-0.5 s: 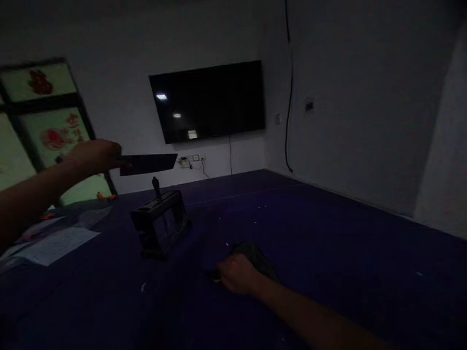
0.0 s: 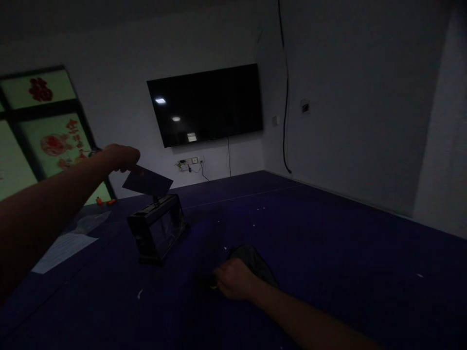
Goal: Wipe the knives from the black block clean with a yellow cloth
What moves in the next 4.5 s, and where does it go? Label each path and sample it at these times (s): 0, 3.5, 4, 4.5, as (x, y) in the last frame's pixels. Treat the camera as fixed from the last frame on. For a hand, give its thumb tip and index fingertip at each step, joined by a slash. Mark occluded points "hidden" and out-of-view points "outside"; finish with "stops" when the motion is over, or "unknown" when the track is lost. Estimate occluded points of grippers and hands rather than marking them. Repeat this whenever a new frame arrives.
cleaver with silver handle: (144, 179) (167, 190) stops
black-handled honing steel: (157, 203) (147, 181) (199, 223) (221, 244)
yellow and grey cloth: (246, 265) (248, 264) (236, 261) (236, 261)
left hand: (150, 175)/(123, 171) (150, 155)/(145, 164) (211, 232)/(221, 224) (235, 287)/(240, 284)
right hand: (219, 283)/(220, 280) (219, 285)/(219, 283) (228, 251)/(221, 249) (220, 250)/(224, 252)

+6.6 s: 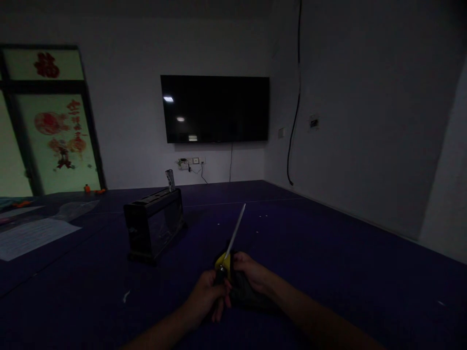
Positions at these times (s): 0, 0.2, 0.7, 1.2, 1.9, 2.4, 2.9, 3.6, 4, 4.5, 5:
yellow and grey cloth: (238, 283) (239, 283) (239, 283) (240, 282) (247, 273) (246, 273) (244, 276) (247, 272) stops
left hand: (230, 289)/(231, 288) (229, 293)/(231, 290) (229, 293)/(232, 289) (230, 290)/(232, 288) (232, 292)/(232, 291) (230, 295)/(231, 291) (230, 294)/(232, 292) (229, 294)/(232, 291) (230, 297)/(232, 297) stops
right hand: (228, 271)/(220, 268) (230, 274)/(221, 267) (231, 272)/(225, 270) (231, 267)/(225, 266) (241, 252)/(237, 248) (237, 252)/(234, 251) (235, 259)/(230, 256) unknown

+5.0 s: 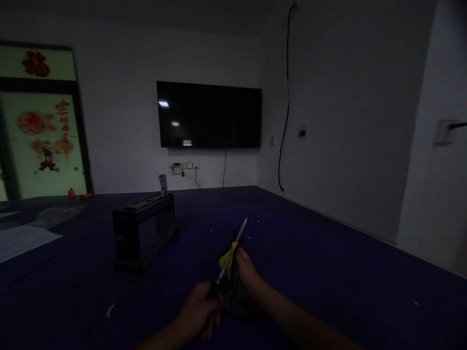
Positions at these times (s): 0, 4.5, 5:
black-handled honing steel: (225, 266) (231, 268) (236, 271)
yellow and grey cloth: (237, 278) (244, 264) (252, 257)
right hand: (233, 246)/(226, 252) (248, 237)/(242, 241) (261, 235)/(256, 237)

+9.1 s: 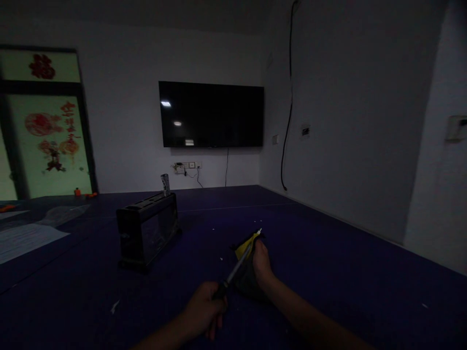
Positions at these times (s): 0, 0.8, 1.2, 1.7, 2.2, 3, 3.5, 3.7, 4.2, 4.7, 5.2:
yellow and grey cloth: (249, 263) (248, 262) (250, 262) (242, 268) (246, 265) (239, 271) (242, 268) (239, 270) (238, 271) (239, 271) (236, 274)
right hand: (254, 239)/(248, 241) (255, 236)/(249, 238) (258, 237)/(251, 239) (247, 243)/(240, 246) (253, 238)/(247, 242) (243, 243)/(236, 247) (248, 240)/(240, 242) (243, 242)/(237, 246) (242, 243)/(235, 247) (242, 242)/(236, 246) (238, 248)/(229, 250)

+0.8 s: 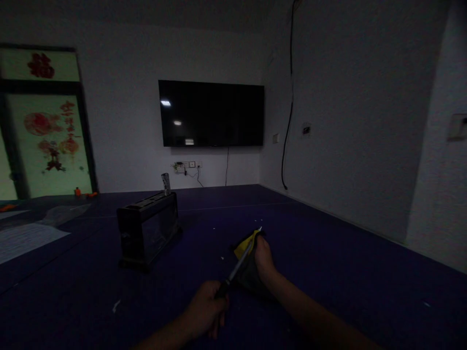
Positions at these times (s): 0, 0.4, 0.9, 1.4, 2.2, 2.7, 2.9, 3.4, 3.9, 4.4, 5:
yellow and grey cloth: (250, 262) (251, 261) (243, 268) (247, 264) (241, 270) (244, 268) (240, 269) stops
right hand: (256, 235)/(250, 238) (259, 236)/(252, 238) (248, 242)/(241, 246) (254, 238)/(248, 241) (244, 242)/(237, 246) (249, 239)/(241, 242) (244, 241)/(238, 245) (243, 242)/(236, 246) (243, 241)/(237, 245) (239, 247)/(230, 249) (239, 244)/(233, 248)

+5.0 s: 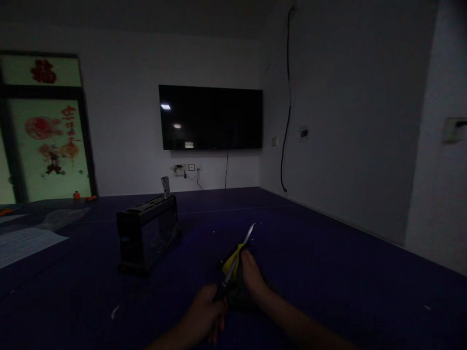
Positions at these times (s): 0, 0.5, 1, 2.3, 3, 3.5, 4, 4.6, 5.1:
black-handled honing steel: (233, 267) (230, 266) (231, 268) (227, 265) (227, 264) (231, 267) (216, 256) stops
yellow and grey cloth: (239, 275) (235, 280) hidden (232, 282) (230, 285) (235, 279) (232, 278) (230, 278) (226, 282)
left hand: (224, 310)/(228, 306) (224, 307)/(229, 303) (225, 308)/(228, 303) (223, 307)/(226, 302) (223, 306)/(227, 304) (222, 312)/(228, 306) (221, 284)/(219, 288) (220, 278)/(219, 287) (215, 275)/(218, 293)

